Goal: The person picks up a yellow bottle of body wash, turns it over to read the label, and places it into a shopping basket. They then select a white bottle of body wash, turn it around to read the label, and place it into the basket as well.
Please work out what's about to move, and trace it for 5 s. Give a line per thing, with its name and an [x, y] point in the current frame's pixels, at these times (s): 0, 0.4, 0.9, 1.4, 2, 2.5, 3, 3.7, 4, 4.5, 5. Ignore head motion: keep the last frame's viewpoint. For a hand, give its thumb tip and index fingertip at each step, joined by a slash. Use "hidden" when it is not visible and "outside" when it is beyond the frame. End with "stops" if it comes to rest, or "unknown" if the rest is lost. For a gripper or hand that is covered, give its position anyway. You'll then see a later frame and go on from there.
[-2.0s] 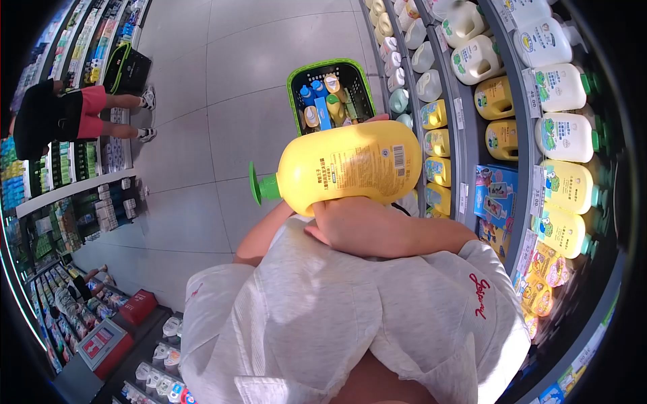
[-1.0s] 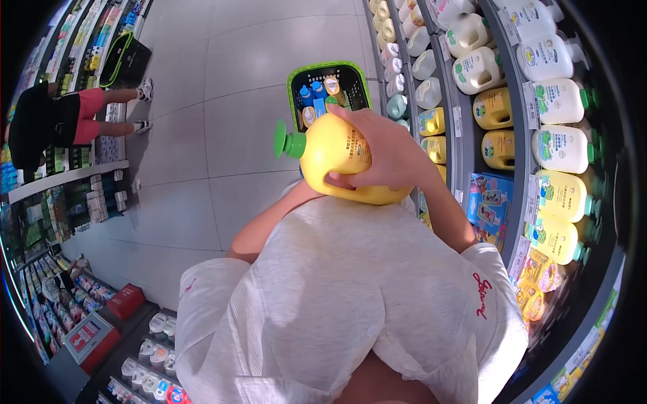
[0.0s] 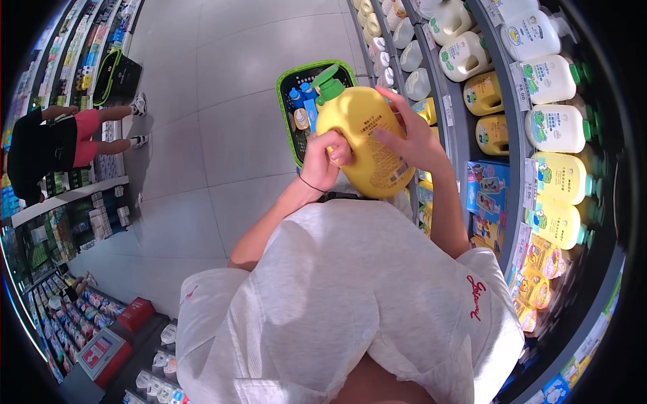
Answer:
yellow body wash bottle with green pump: [364, 139] [346, 138] [330, 147] [330, 157] [321, 164] [323, 165] [324, 150] [278, 148] [277, 150] [293, 139] [309, 134]
left hand: [339, 140]/[337, 144] [311, 143]/[305, 149] [272, 156]/[273, 173] [248, 173]/[294, 188] [237, 215]/[298, 209] [242, 206]/[332, 132] [305, 206]/[330, 196] [279, 153]/[279, 174] [274, 153]/[276, 176] [306, 149]/[312, 157] [336, 156]/[345, 155]
right hand: [375, 135]/[384, 88] [387, 130]/[371, 121] [380, 149]/[359, 134] [386, 152]/[358, 139] [363, 140]/[338, 141] [352, 133]/[332, 147] [362, 116]/[345, 125] [418, 112]/[405, 111] [395, 111]/[384, 112] [339, 142]/[324, 145] [343, 140]/[327, 146]

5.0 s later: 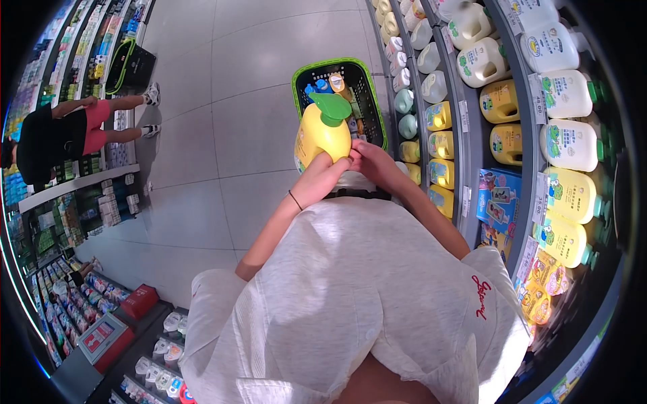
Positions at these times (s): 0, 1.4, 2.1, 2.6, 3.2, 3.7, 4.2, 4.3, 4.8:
yellow body wash bottle with green pump: [323, 134] [355, 130] [387, 128] [389, 130] [372, 139] [318, 161] [300, 216] [318, 220] [241, 158]
left hand: [350, 159]/[359, 158] [366, 180]/[346, 176] [368, 139]/[342, 129] [354, 112]/[356, 107] [344, 145]/[359, 140] [348, 195]/[340, 153] [314, 287]/[341, 195] [309, 285]/[338, 196] [304, 134]/[323, 136]
right hand: [358, 143]/[341, 148] [362, 142]/[349, 146] [407, 158]/[379, 159] [409, 155]/[411, 165] [440, 158]/[444, 163] [432, 144]/[411, 131] [439, 195]/[435, 191] [441, 204]/[441, 197] [341, 186]/[321, 173]

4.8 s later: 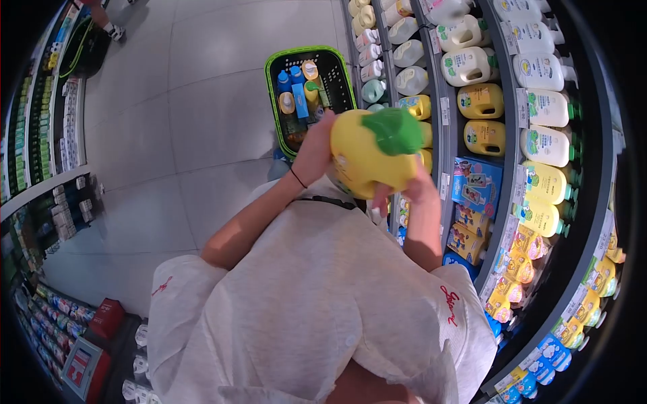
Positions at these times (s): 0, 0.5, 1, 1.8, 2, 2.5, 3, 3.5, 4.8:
yellow body wash bottle with green pump: [372, 151] [372, 124] [351, 103] [324, 87] [324, 87] [327, 91] stops
left hand: [345, 124]/[354, 127] [272, 152]/[278, 157] [307, 183]/[299, 185] [299, 178]/[295, 176] [298, 178]/[294, 177] [299, 176]/[295, 175] [300, 180]/[297, 181] [292, 172]/[288, 171] [255, 171]/[257, 173]
right hand: [409, 180]/[377, 166] [365, 145]/[364, 140] [349, 117]/[349, 117] [320, 97]/[320, 96] [319, 97]/[319, 96] [322, 102]/[322, 102] [323, 102]/[327, 100] [332, 144]/[332, 144] [368, 191]/[366, 185]

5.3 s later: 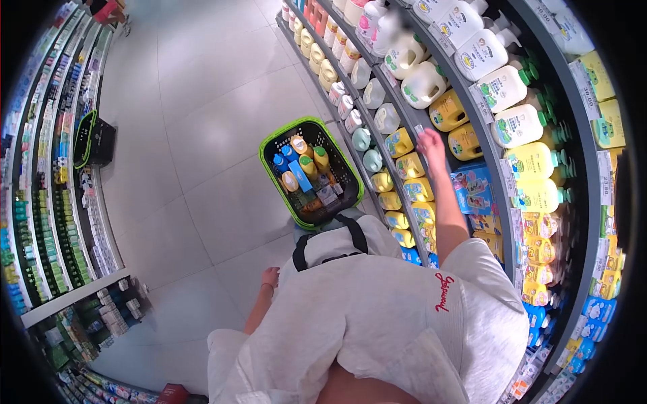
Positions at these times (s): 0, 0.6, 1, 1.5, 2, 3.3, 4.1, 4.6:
white body wash bottle with green pump: [424, 84] [422, 85] [423, 88] [423, 86] [406, 80] [393, 144] [398, 147] [389, 144]
left hand: [277, 268]/[278, 267] [304, 256]/[304, 257] [293, 257]/[293, 259] [281, 242]/[281, 243] [279, 238]/[282, 238] [320, 151]/[325, 145] [278, 175]/[285, 168] [303, 166]/[309, 157]
right hand: [423, 135]/[423, 130] [432, 92]/[438, 88] [427, 92]/[427, 91] [422, 92]/[424, 96] [406, 86]/[408, 83] [400, 85]/[391, 97] [382, 117]/[379, 127] [368, 118]/[367, 127]

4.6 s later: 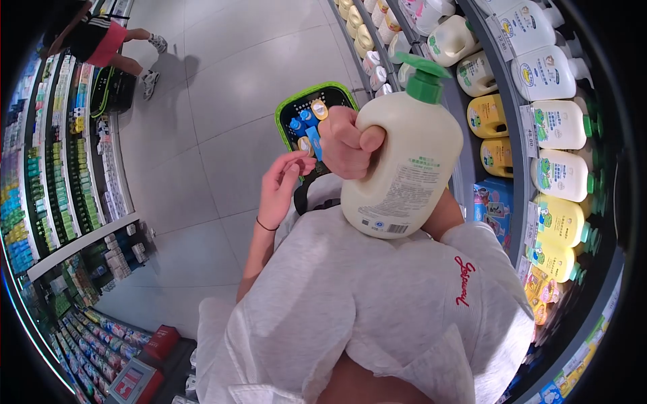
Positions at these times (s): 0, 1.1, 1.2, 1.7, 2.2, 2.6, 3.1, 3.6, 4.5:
white body wash bottle with green pump: [402, 162] [382, 167] [384, 168] [389, 172] [384, 168] [375, 168] stops
left hand: [296, 164]/[306, 153] [342, 209]/[330, 206] [345, 211]/[329, 209] [349, 211]/[332, 209] [345, 206]/[330, 207] [336, 209]/[324, 212] [340, 213]/[328, 212] [344, 214]/[329, 212] [340, 206]/[327, 209]
right hand: [377, 131]/[377, 137] [350, 135]/[352, 141] [351, 137]/[353, 144] [362, 140]/[360, 144] [355, 137]/[356, 140] [344, 139]/[345, 141] [349, 136]/[352, 143] [352, 137]/[353, 144] [344, 140]/[349, 142]

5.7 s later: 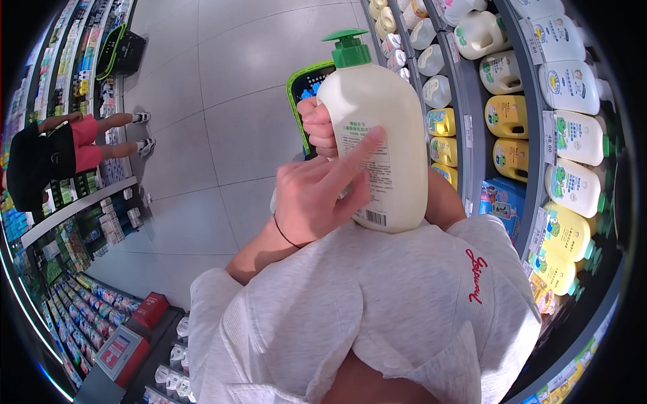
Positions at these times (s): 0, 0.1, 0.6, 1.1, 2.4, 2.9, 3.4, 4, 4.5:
white body wash bottle with green pump: [375, 143] [375, 144] [371, 147] [382, 150] [393, 138] [386, 137] [368, 140] [363, 138] [360, 136]
left hand: [349, 175]/[372, 133] [349, 175]/[378, 139] [334, 157]/[367, 122] [344, 154]/[386, 125] [362, 171]/[405, 151] [353, 192]/[392, 177] [317, 157]/[350, 120] [328, 190]/[371, 174] [315, 175]/[356, 160]
right hand: [321, 113]/[328, 122] [321, 114]/[329, 123] [307, 112]/[326, 119] [336, 107]/[355, 124] [333, 92]/[357, 105] [333, 89]/[352, 102] [326, 104]/[314, 105] [335, 93]/[319, 93] [336, 89]/[326, 97]

